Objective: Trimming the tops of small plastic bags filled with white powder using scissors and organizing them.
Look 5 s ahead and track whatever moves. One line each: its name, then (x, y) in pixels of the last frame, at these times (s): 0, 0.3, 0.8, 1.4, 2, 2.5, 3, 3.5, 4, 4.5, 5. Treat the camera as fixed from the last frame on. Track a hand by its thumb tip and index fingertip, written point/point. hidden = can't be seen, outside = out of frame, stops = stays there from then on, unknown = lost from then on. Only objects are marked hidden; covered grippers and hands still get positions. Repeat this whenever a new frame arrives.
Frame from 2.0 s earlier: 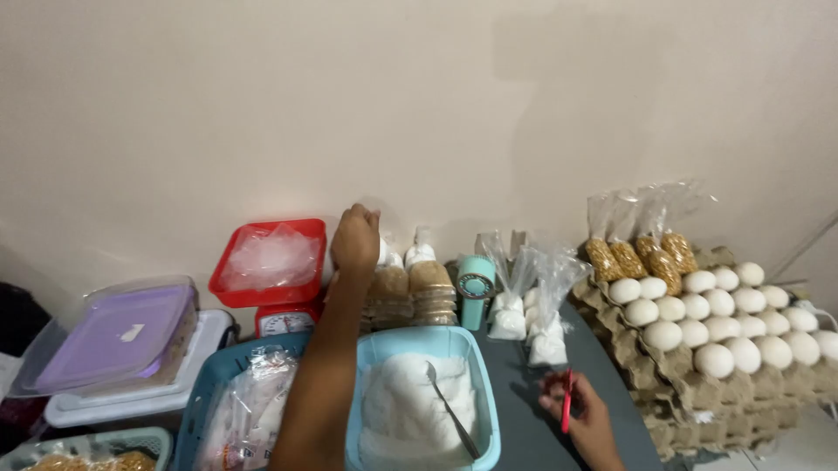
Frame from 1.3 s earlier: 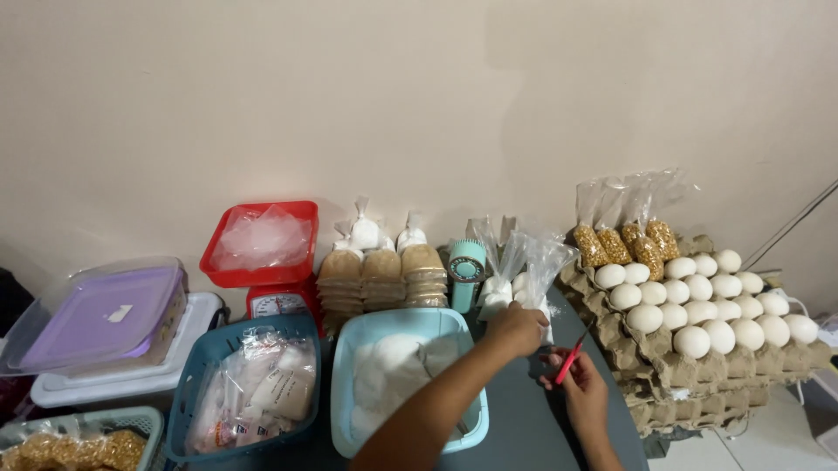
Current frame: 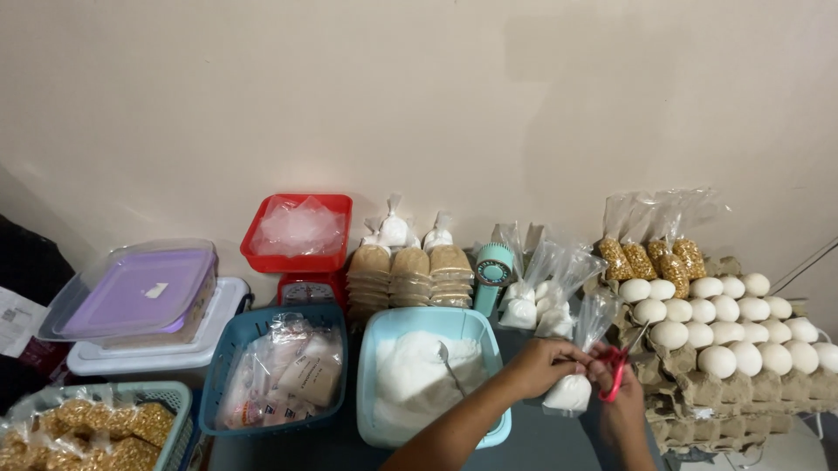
red-handled scissors: (619, 366) (633, 323) (631, 310) (621, 303) (629, 360) (615, 352) (615, 352) (611, 353) (637, 366) (577, 370) (576, 366)
small bag of white powder: (568, 390) (570, 394) (570, 391) (560, 375) (565, 374) (566, 379) (563, 382) (562, 384) (559, 366) (546, 369) (543, 370)
clear plastic bag top offcut: hidden hidden hidden hidden hidden hidden hidden hidden (563, 305) (547, 301) (391, 183)
left hand: (584, 370)/(591, 362) (586, 372)/(592, 371) (583, 365)/(590, 362) (565, 343)/(584, 331) (575, 362)/(586, 324) (574, 372)/(590, 331) (570, 368)/(589, 332) (570, 370)/(591, 335) (568, 352)/(577, 314) (557, 308)/(556, 303) (381, 198)/(379, 184)
right hand: (592, 365)/(597, 344) (591, 325)/(599, 324) (585, 307)/(601, 311) (581, 317)/(595, 311) (628, 378)/(632, 381) (611, 372)/(627, 376) (614, 372)/(638, 376) (608, 373)/(630, 378) (613, 379)/(610, 361) (554, 371)/(562, 354) (554, 371)/(560, 356)

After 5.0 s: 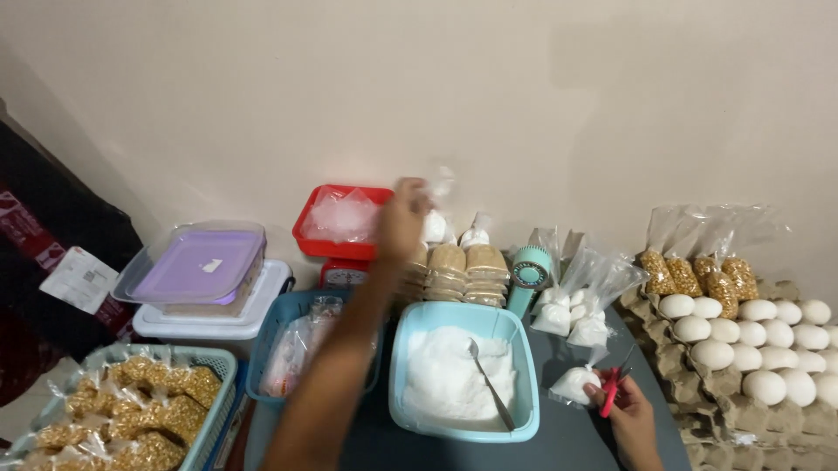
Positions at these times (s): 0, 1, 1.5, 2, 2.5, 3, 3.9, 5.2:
red-handled scissors: (613, 385) (616, 386) (617, 386) (621, 348) (603, 318) (577, 343) (581, 347) (583, 348)
small bag of white powder: (576, 385) (578, 386) (578, 386) (574, 352) (541, 301) (467, 205) (468, 223) (464, 226)
clear plastic bag top offcut: (436, 184) (329, 203) hidden hidden hidden hidden hidden hidden
left hand: (425, 198)/(424, 185) (365, 225)/(362, 233) (376, 184)/(375, 187) (564, 359)/(582, 350) (537, 309)/(552, 293) (459, 217)/(475, 193) (464, 220)/(467, 210) (459, 205)/(451, 218)
right hand: (588, 387)/(596, 373) (591, 387)/(599, 378) (592, 388)/(601, 375) (594, 355)/(605, 333) (575, 319)/(580, 309) (556, 338)/(560, 327) (559, 342)/(561, 331) (564, 343)/(568, 331)

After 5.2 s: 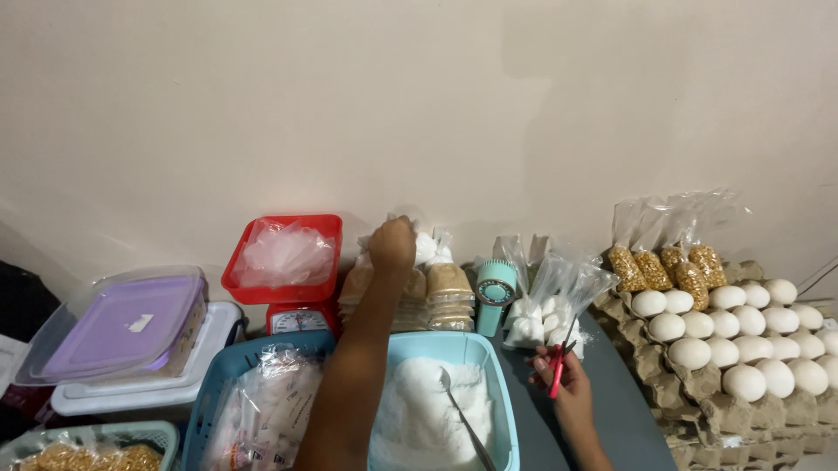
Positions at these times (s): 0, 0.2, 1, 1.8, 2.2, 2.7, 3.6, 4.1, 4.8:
red-handled scissors: (559, 365) (558, 364) (557, 363) (570, 365) (624, 363) (620, 360) (617, 318) (633, 309) (666, 346)
small bag of white powder: (564, 334) (564, 334) (564, 334) (564, 334) (565, 343) (571, 346) (568, 405) (567, 415) (566, 400)
left hand: (414, 222)/(408, 237) (396, 235)/(412, 234) (422, 228)/(414, 229) (437, 225)/(425, 220) (573, 323)/(575, 329) (569, 331)/(581, 336) (581, 394)/(590, 394) (575, 404)/(584, 412) (572, 387)/(585, 374)
right hand: (539, 361)/(542, 348) (538, 362)/(542, 347) (538, 361)/(538, 348) (551, 358)/(551, 346) (607, 348)/(608, 346) (601, 346)/(600, 347) (577, 321)/(576, 321) (597, 310)/(597, 308) (638, 350)/(637, 361)

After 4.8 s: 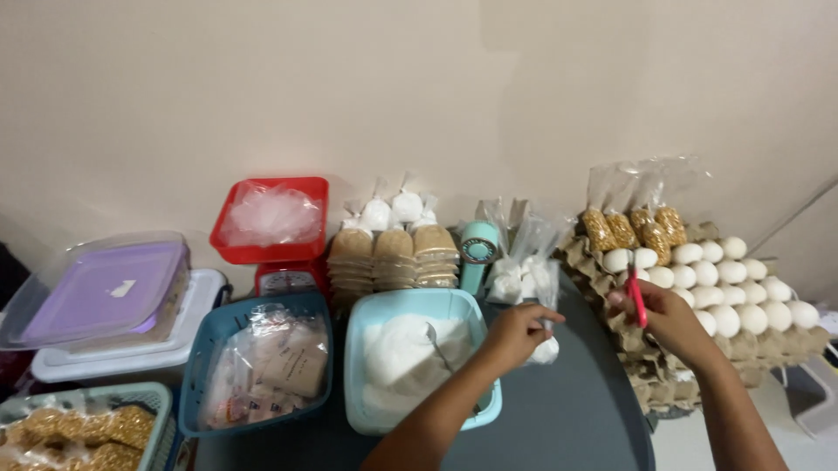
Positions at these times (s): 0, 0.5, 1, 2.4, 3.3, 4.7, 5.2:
red-handled scissors: (635, 290) (589, 290) (597, 281) (599, 327) (587, 335) (553, 338) (565, 336)
small bag of white powder: (543, 349) (547, 356) (545, 347) (547, 361) (540, 347) (520, 337) (528, 333)
clear plastic bag top offcut: hidden hidden hidden hidden (554, 316) (248, 193) hidden
left hand: (551, 333)/(563, 320) (560, 344)/(566, 335) (550, 327)/(568, 306) (560, 349)/(571, 313) (550, 334)/(551, 286) (282, 215)/(271, 219) (360, 202)/(388, 177)
right hand: (610, 295)/(609, 306) (551, 295)/(567, 290) (563, 287)/(576, 279) (593, 352)/(618, 350) (568, 344)/(576, 336) (527, 343)/(542, 338) (537, 339)/(547, 330)

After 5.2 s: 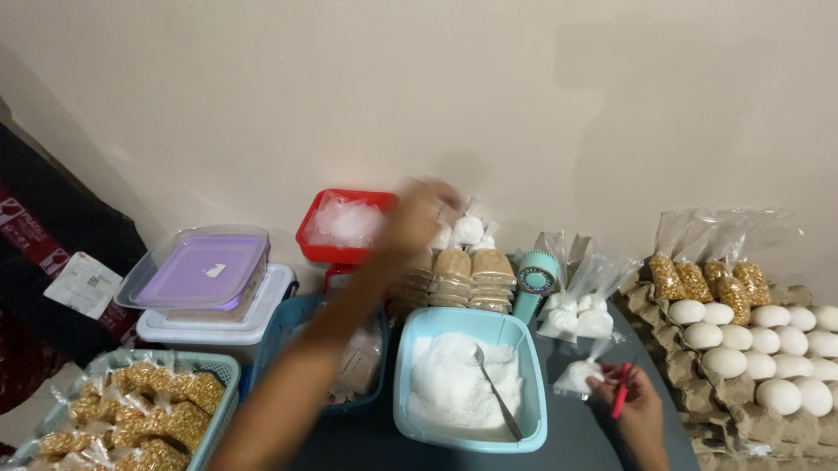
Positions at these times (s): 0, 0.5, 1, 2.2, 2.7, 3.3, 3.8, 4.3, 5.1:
red-handled scissors: (622, 386) (630, 354) (636, 383) (631, 385) (630, 387) stops
small bag of white powder: (580, 377) (572, 339) (442, 205) (436, 237) (439, 238) stops
left hand: (430, 222)/(459, 201) (576, 369)/(573, 336) (437, 215)/(439, 199) (428, 243)/(420, 238) (435, 236)/(428, 228) (423, 229)/(428, 226) (449, 241)/(436, 234) (435, 225)/(437, 222) (447, 231)/(437, 233)
right hand: (590, 384)/(602, 377) (584, 354)/(598, 344) (609, 372)/(617, 370) (605, 373)/(610, 370) (604, 374)/(613, 372) (602, 374)/(608, 372) stops

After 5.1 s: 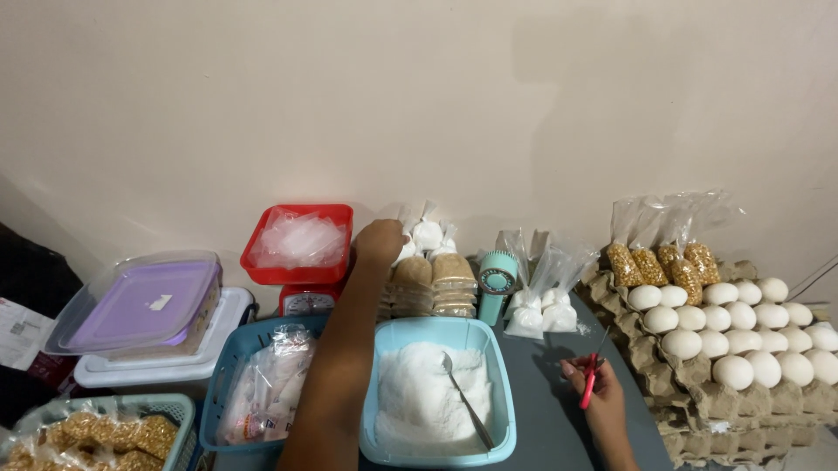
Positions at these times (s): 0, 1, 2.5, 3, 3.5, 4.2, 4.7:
red-handled scissors: (591, 377) (594, 373) (620, 353) (625, 347) (616, 341) (641, 358) (626, 373)
small bag of white powder: (525, 322) (525, 322) (571, 410) (567, 414) (570, 410) (570, 378) (571, 379)
left hand: (406, 237)/(397, 240) (417, 187)/(417, 193) (574, 387)/(592, 400) (586, 390)/(592, 402) (578, 389)/(590, 397) (579, 355)/(590, 339) (578, 364)/(586, 332)
right hand: (566, 366)/(571, 364) (572, 366)/(575, 345) (585, 351)/(591, 347) (590, 347)/(594, 337) (581, 349)/(589, 355) (616, 366)/(625, 374) (615, 397)/(644, 393)

